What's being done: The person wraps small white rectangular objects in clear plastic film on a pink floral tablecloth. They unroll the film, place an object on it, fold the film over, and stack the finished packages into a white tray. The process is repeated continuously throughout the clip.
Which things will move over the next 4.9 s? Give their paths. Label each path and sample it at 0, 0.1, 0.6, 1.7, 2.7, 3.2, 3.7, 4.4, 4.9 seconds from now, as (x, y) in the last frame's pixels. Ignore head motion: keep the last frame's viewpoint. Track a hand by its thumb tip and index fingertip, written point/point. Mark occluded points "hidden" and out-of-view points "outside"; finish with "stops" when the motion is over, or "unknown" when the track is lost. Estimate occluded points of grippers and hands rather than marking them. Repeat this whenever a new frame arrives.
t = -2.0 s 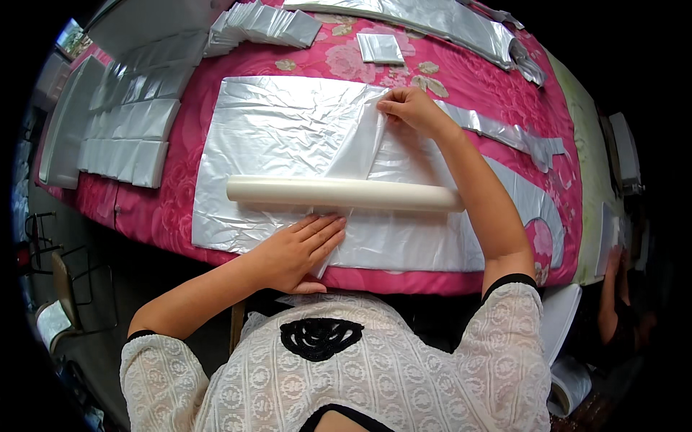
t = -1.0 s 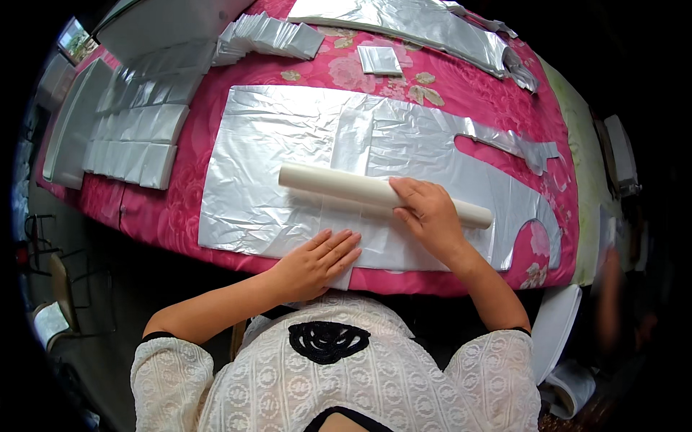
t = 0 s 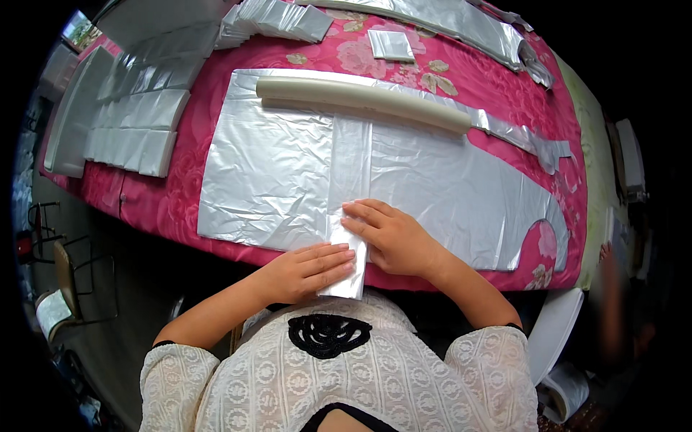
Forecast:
translucent plastic apron: (348, 194) (349, 194) (349, 180) (351, 164) (344, 180) (353, 179) (353, 183) (264, 277) (405, 32)
left hand: (325, 285)/(351, 262) (326, 276)/(349, 245) (325, 199)/(324, 165) (343, 213)/(348, 176) (329, 198)/(308, 158) (367, 203)/(346, 147) (370, 219)/(339, 153) (278, 284)/(282, 280) (282, 265)/(280, 236)
right hand: (369, 240)/(347, 220) (366, 240)/(351, 220) (366, 196)/(364, 200) (379, 184)/(358, 160) (360, 184)/(367, 194) (360, 183)/(369, 197) (382, 199)/(392, 191) (263, 282)/(254, 253) (409, 48)/(411, 46)

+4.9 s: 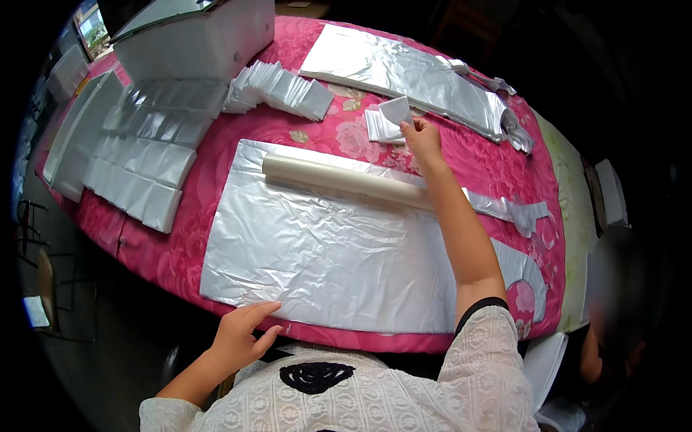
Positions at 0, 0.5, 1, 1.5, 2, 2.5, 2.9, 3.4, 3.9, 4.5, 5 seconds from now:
white plastic tube: (361, 183) (359, 183) (397, 241) (422, 269) (427, 271) (417, 272) (418, 277) (422, 277) (426, 279) stops
translucent plastic apron: (395, 111) (393, 127) stops
translucent plastic apron: (368, 242) (368, 242) (368, 242) (364, 240) (406, 258) (349, 244) (346, 243) (350, 244) (353, 244) (360, 234) (384, 239)
left hand: (278, 330)/(278, 305) (282, 330)/(283, 303) (392, 308)/(400, 259) (424, 338)/(433, 303) (413, 292)/(414, 284) (261, 234)/(265, 234) (225, 198)/(235, 176) (408, 286)/(418, 251) (403, 289)/(411, 253) unknown
right hand: (397, 127)/(399, 124) (407, 193)/(408, 168) (413, 299)/(420, 271) (529, 276)/(531, 271) (402, 324)/(410, 307) (397, 362)/(412, 355) (401, 364)/(409, 360) (400, 365)/(405, 361) (421, 322)/(419, 331) (528, 190)/(514, 183) (469, 206)/(465, 154)

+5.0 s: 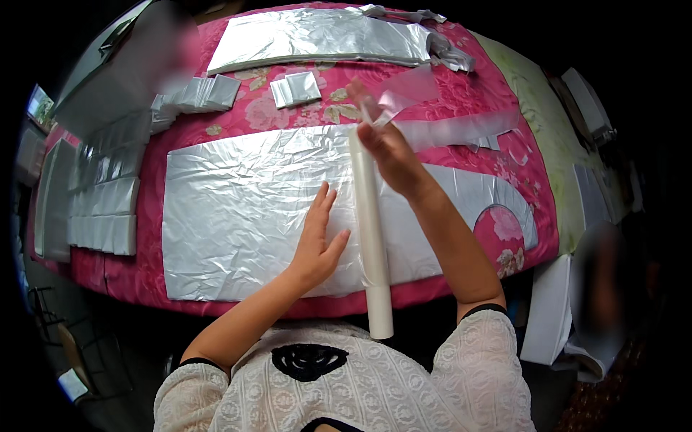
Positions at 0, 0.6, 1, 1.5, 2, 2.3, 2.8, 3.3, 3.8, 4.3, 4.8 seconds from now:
white plastic tube: (370, 228) (370, 228) (370, 228) (370, 228) (351, 232) (245, 240) (185, 239) (180, 252) (224, 244) (246, 292) (248, 314)
translucent plastic apron: (335, 200) (288, 211) (293, 211) (298, 208) (296, 219) (239, 223) (188, 220) (180, 226) (217, 227) (254, 258) (290, 220)
left hand: (334, 227)/(328, 190) (207, 231)/(206, 222) (226, 244)/(227, 213) (337, 243)/(335, 204) (328, 294)/(327, 245) (194, 291)/(191, 265) (206, 321)/(177, 301) (183, 346)/(214, 320) (233, 310)/(232, 295) (236, 345)/(250, 337) (235, 370)/(239, 351)
right hand: (364, 133)/(362, 84) (338, 217)/(349, 163) (373, 189)/(377, 176) (483, 166)/(494, 149) (352, 278)/(336, 234) (233, 336)/(214, 318) (171, 243)/(163, 225) (156, 209)/(166, 196) (199, 224)/(218, 209) (277, 164)/(280, 173) (329, 138)/(335, 146)

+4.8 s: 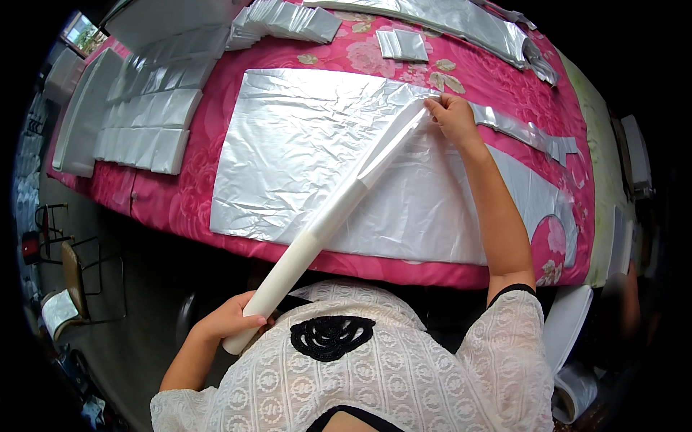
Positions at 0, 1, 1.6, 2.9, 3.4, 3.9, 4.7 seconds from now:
white plastic tube: (296, 262) (365, 184) (462, 140) (377, 101) stops
translucent plastic apron: (365, 173) (370, 158) (364, 173) (361, 192) (365, 167) (364, 162) (368, 183)
left hand: (267, 321)/(273, 300) (347, 278)/(362, 223) (364, 294)/(376, 240) (336, 275)/(360, 254) (342, 196)/(342, 169) (365, 232)/(359, 183) (351, 245)/(360, 224)
right hand: (426, 103)/(429, 112) (400, 84)/(402, 85) (461, 157)/(463, 130) (379, 235)/(362, 216) (382, 190)/(381, 195) (376, 193)/(385, 176) (390, 207)/(374, 198)

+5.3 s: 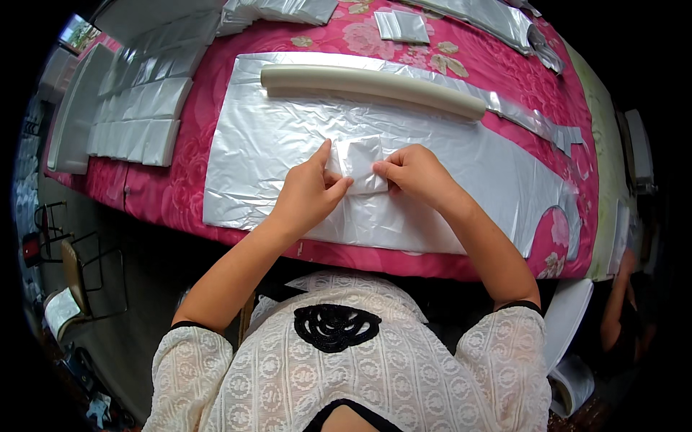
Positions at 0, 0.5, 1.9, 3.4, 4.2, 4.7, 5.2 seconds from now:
white plastic tube: (375, 84) (375, 84) (375, 84) (420, 148) (462, 182) (473, 181) (461, 190)
translucent plastic apron: (362, 166) (368, 165) (279, 260) (414, 27) stops
translucent plastic apron: (395, 211) (395, 211) (395, 211) (395, 211) (485, 179) (396, 162) (370, 161)
left hand: (346, 181)/(325, 145) (376, 187)/(365, 133) (279, 266)/(281, 253) (423, 218)/(431, 161) (452, 244)/(463, 198) (314, 155)/(316, 153) (235, 136)/(235, 132)
right hand: (375, 167)/(385, 182) (373, 162)/(387, 181) (298, 253)/(295, 241) (466, 203)/(470, 173) (529, 192)/(535, 196) (417, 280)/(439, 262) (428, 287)/(437, 282)

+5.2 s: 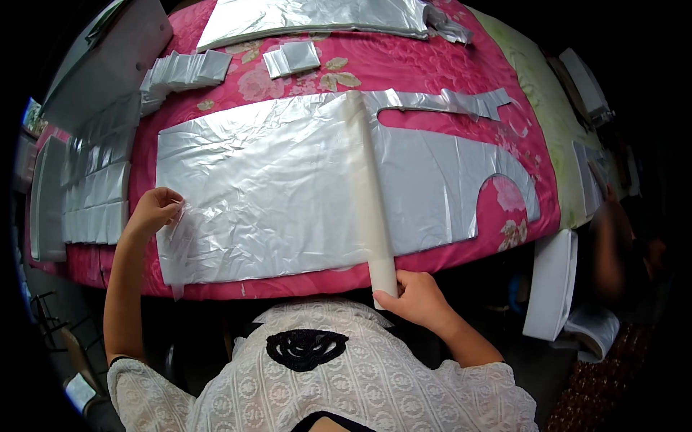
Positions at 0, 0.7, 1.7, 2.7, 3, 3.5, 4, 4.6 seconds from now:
white plastic tube: (370, 198) (373, 200) (221, 216) (190, 220) (220, 223) (242, 271) (242, 280) (295, 263)
translucent plastic apron: (303, 192) (304, 191) (263, 175) (232, 175) (253, 183) (282, 229) (283, 225) (322, 185)
left hand: (175, 203)/(175, 199) (358, 222)/(355, 180) (179, 304)/(166, 277) (201, 328)/(210, 282) (221, 290)/(229, 272) (229, 332)/(251, 318) (234, 348)/(246, 326) (225, 314)/(230, 283)
right hand: (375, 295)/(388, 288) (381, 299)/(394, 289) (213, 231)/(196, 206) (146, 195)/(162, 173) (188, 207)/(205, 189) (282, 123)/(282, 127) (285, 140)/(290, 145) (326, 102)/(328, 108)

